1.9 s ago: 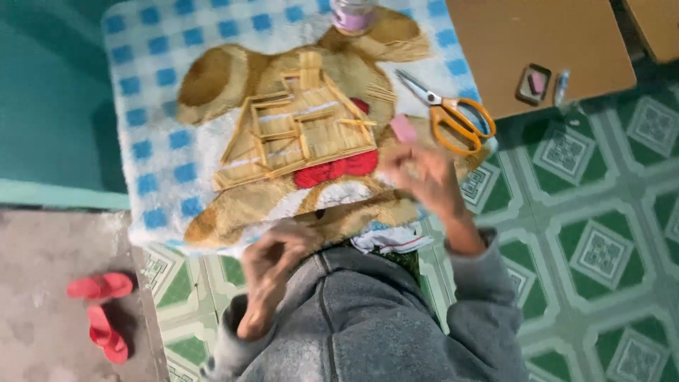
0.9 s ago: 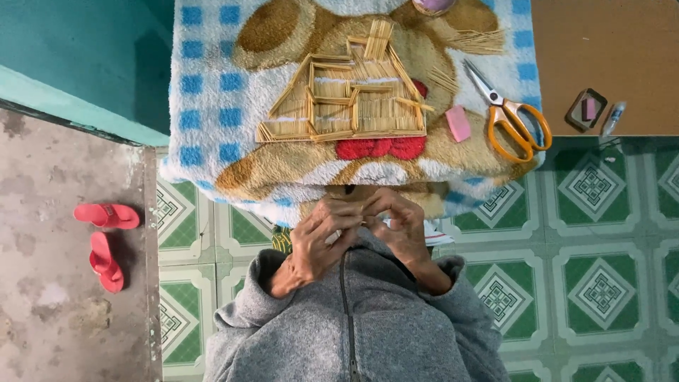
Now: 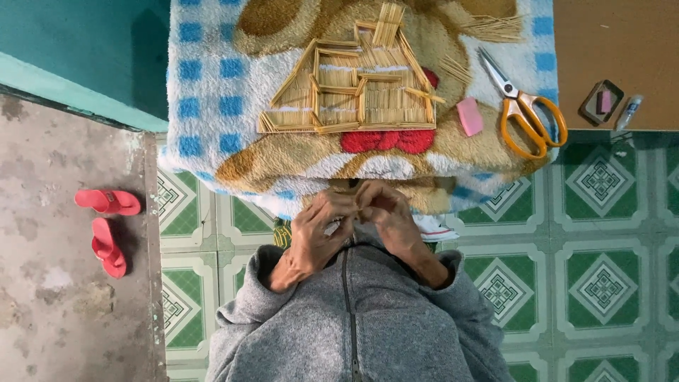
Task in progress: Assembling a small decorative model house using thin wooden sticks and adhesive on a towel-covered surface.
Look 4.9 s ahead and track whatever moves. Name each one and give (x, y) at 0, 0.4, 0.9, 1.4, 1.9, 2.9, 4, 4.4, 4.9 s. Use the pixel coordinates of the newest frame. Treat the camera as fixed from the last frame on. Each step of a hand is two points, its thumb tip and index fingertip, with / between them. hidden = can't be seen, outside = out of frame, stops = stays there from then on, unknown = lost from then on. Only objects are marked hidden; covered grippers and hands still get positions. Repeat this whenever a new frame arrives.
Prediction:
thin wooden toothpick: hidden hidden hidden hidden (372, 194) (452, 156) (448, 138) stops
thin wooden toothpick: (358, 213) (353, 207) (353, 203) (350, 199) (351, 202) hidden (384, 200) (381, 195) (387, 200)
left hand: (351, 213)/(356, 215) (345, 207)/(352, 208) (338, 202)/(345, 202) (344, 202)/(345, 200) (360, 211)/(355, 208) (375, 198)/(381, 187) (389, 205)/(390, 201) (374, 200)/(377, 199) (378, 211)/(374, 210)
right hand: (362, 206)/(365, 213) (360, 204)/(362, 207) (367, 198)/(359, 199) (361, 202)/(354, 196) (389, 193)/(381, 177) (477, 140)/(477, 146) (394, 204)/(392, 195) (388, 195)/(386, 192) (405, 188)/(402, 185)

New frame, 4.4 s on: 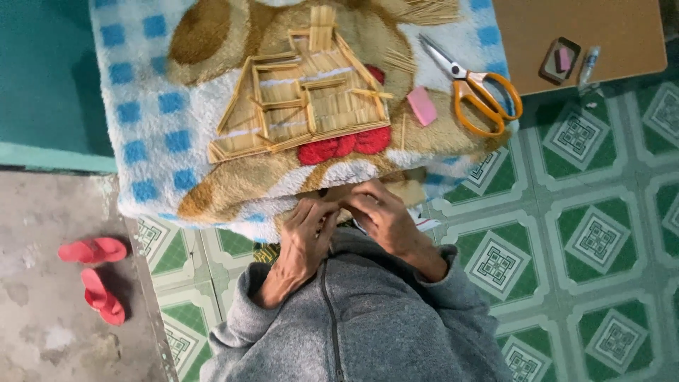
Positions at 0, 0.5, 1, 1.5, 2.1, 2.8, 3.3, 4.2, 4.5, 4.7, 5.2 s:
thin wooden toothpick: (341, 206) (343, 212) (330, 221) hidden hidden (323, 233) (304, 229) (315, 233) (312, 229) (312, 227) hidden
left hand: (334, 212)/(337, 211) (338, 224)/(335, 223) (319, 212)/(321, 213) (331, 219)/(334, 216) (337, 232)/(332, 234) (317, 226)/(320, 231) (293, 215)/(296, 221) (328, 240)/(320, 236) (319, 223)/(313, 223) (314, 222)/(312, 222) (306, 219)/(309, 216)
right hand: (348, 205)/(344, 202) (360, 196)/(354, 194) (341, 226)/(334, 227) (341, 212)/(338, 215) (331, 224)/(326, 212) (329, 237)/(323, 236) (322, 233)/(318, 243) (325, 227)/(313, 224) (315, 241)/(311, 215) (311, 231)/(313, 214) (318, 235)/(312, 230)

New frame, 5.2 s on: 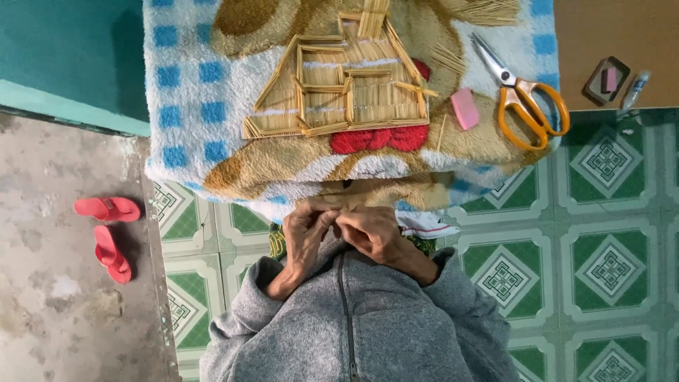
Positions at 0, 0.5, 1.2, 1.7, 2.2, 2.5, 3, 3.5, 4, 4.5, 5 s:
left hand: (337, 207)/(340, 204) (340, 214)/(345, 213) (337, 206)/(335, 206) (334, 211)/(330, 209) (327, 212)/(333, 212) (333, 213)/(337, 220) (333, 209)/(332, 217) (333, 210)/(333, 218) (321, 211)/(321, 215) (312, 210)/(312, 218) (344, 224)/(341, 222)
right hand: (343, 225)/(338, 219) (347, 217)/(342, 205) (340, 210)/(336, 209) (345, 210)/(344, 213) (345, 205)/(339, 208) (345, 209)/(342, 212) (336, 216)/(332, 209) (343, 211)/(343, 211) (356, 225)/(354, 230) (360, 229)/(359, 231) (353, 216)/(353, 218)

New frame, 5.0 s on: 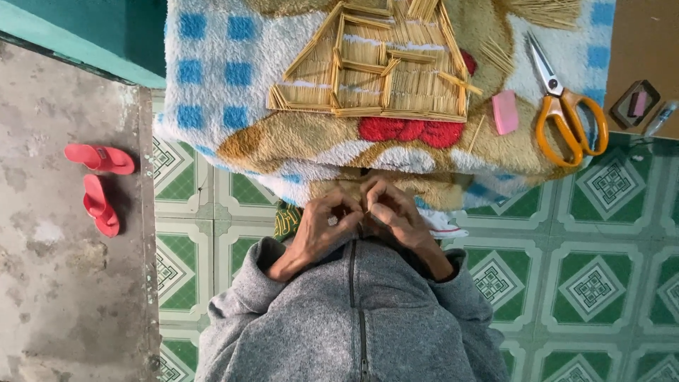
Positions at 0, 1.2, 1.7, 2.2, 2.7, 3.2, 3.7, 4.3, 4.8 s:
left hand: (365, 214)/(361, 212) (354, 211)/(356, 220) (351, 208)/(351, 217) (353, 208)/(354, 216) (356, 212)/(356, 215) (364, 225)/(363, 209) (361, 220)/(360, 215) (365, 222)/(358, 213) (362, 215)/(355, 211)
right hand: (375, 207)/(374, 209) (387, 206)/(383, 210) (388, 208)/(383, 213) (390, 204)/(385, 209) (376, 216)/(380, 201) (372, 217)/(380, 200) (371, 218)/(385, 205) (366, 217)/(375, 205) (365, 207)/(365, 205)

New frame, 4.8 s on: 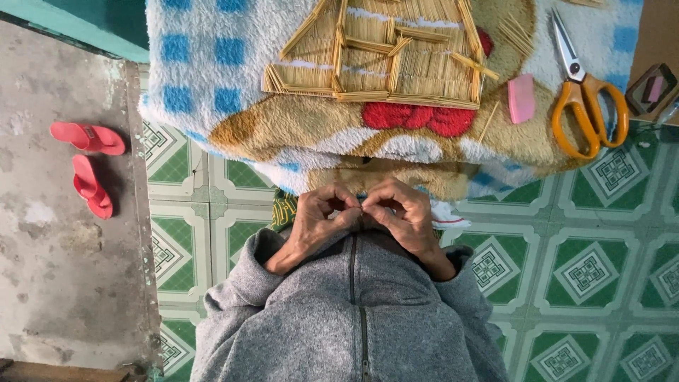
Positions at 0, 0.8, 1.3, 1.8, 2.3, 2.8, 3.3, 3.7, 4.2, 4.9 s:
thin wooden toothpick: (489, 122) (489, 122) (489, 122) (487, 119) (423, 211) (410, 212) (407, 207) (407, 200) (404, 196) (399, 190)
thin wooden toothpick: (360, 209) (368, 210) (405, 202) (414, 203) (423, 203) (410, 202) (405, 196) (403, 198) (401, 195) (397, 191)
left hand: (364, 211)/(357, 206) (359, 216)/(357, 213) (401, 207)/(401, 196) (404, 202)/(409, 194) (435, 213)/(432, 199) (407, 199)/(412, 199) (420, 196)/(412, 198) (405, 200)/(399, 198) (399, 197)/(397, 201) (395, 195)/(394, 182)
right hand: (367, 202)/(367, 200) (387, 201)/(385, 205) (422, 203)/(420, 199) (485, 132)/(496, 136) (422, 214)/(426, 216) (405, 208)/(409, 212) (404, 205)/(407, 204) (431, 206)/(435, 177) (409, 200)/(406, 193) (405, 196)/(412, 185)

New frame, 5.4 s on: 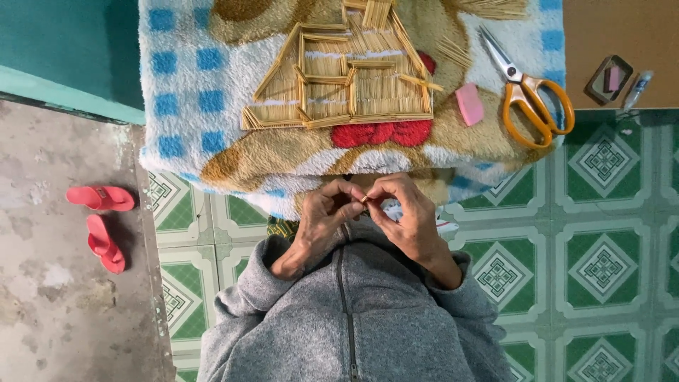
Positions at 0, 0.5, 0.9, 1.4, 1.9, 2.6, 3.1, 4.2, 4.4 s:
thin wooden toothpick: (364, 199) (359, 202) (363, 203) (360, 205) (361, 203) (348, 197) (357, 205) (348, 200) (352, 206)
thin wooden toothpick: (362, 201) (357, 199) (357, 200) (357, 207) (358, 207) (347, 201) (355, 207) (346, 204) (349, 208)
left hand: (364, 204)/(364, 197) (355, 203)/(356, 201) (357, 202)/(358, 198) (356, 207)/(354, 202) (353, 210)/(356, 211) (350, 201)/(350, 196) (346, 207)/(350, 206) stops
right hand: (367, 197)/(371, 192) (366, 202)/(370, 205) (376, 210)/(378, 213) (361, 210)/(361, 209) (363, 197)/(366, 205) (355, 206)/(356, 205) (357, 199)/(360, 202) (354, 206)/(356, 205) (358, 204)/(362, 209)

